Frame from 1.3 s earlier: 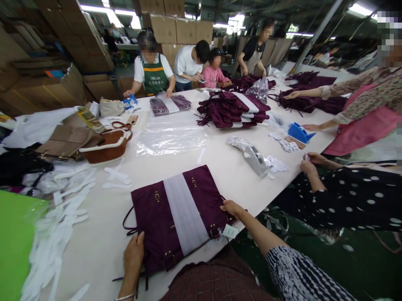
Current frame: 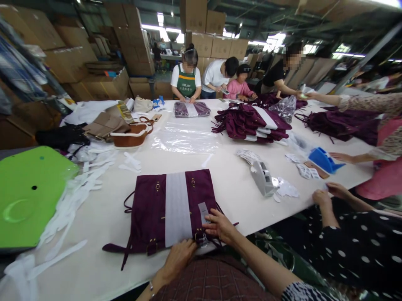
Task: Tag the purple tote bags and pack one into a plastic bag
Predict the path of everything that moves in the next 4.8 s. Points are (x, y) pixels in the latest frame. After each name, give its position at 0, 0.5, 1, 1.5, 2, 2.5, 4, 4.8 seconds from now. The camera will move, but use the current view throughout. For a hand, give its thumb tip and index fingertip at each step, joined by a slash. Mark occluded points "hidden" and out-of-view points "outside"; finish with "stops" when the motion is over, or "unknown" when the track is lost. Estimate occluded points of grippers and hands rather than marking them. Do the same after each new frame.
white hang tag: (203, 241) (203, 239) (203, 237) (203, 235) (201, 216) (205, 205) (194, 206) (190, 208)
left hand: (190, 250)/(197, 248) (195, 249)/(197, 248) (202, 245)/(202, 250) (199, 240)/(199, 240) (196, 205)/(191, 204) (198, 215)/(194, 213) (169, 213)/(169, 202) (150, 198)/(149, 186)
right hand: (208, 213)/(210, 209) (206, 216)/(208, 218) (200, 216)/(203, 217) (206, 229)/(200, 219) (203, 223)/(199, 212) (206, 205)/(207, 207) (195, 208)/(198, 207) (195, 207)/(199, 205)

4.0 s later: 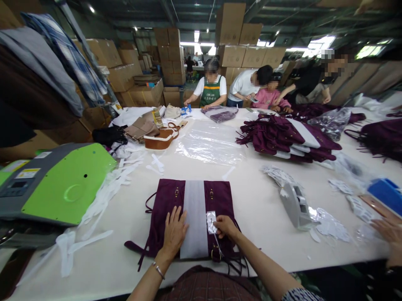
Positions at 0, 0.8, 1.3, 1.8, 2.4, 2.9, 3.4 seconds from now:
white hang tag: (211, 222) (202, 218) hidden hidden hidden hidden hidden
left hand: (185, 223)/(186, 212) (170, 203)/(170, 192) unknown
right hand: (212, 224)/(216, 224) (212, 223)/(217, 223) (216, 174)/(218, 168) (218, 177)/(219, 169) stops

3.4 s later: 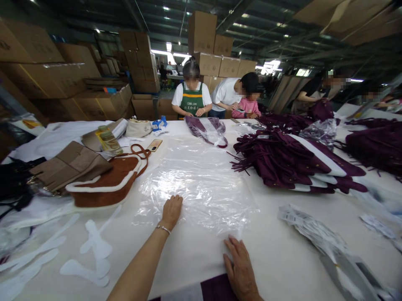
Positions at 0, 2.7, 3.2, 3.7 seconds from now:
large clear plastic bag: (197, 191) outside outside outside
left hand: (180, 203)/(182, 203) outside outside outside
right hand: (226, 257)/(225, 243) (331, 253)/(336, 252) unknown

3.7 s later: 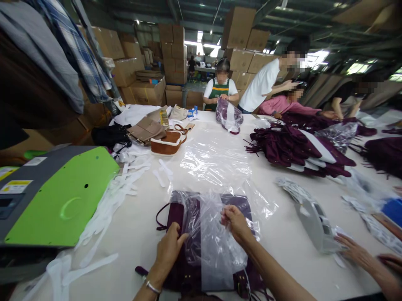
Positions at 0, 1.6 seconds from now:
large clear plastic bag: (223, 219) (214, 153)
right hand: (224, 209)/(225, 210) (255, 182)/(259, 186)

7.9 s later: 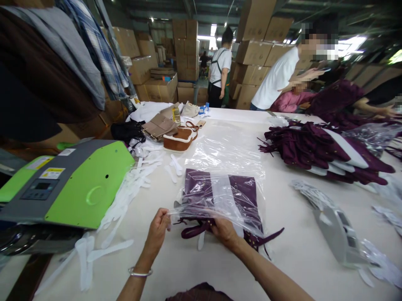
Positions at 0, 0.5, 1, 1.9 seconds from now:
purple tote bag with white band: (221, 203) (220, 203) (219, 202) (220, 195)
large clear plastic bag: (222, 186) (219, 195) (218, 200) (218, 196)
left hand: (173, 215)/(173, 220) (199, 266)/(199, 269) (203, 282)/(211, 281) (216, 261)/(217, 257)

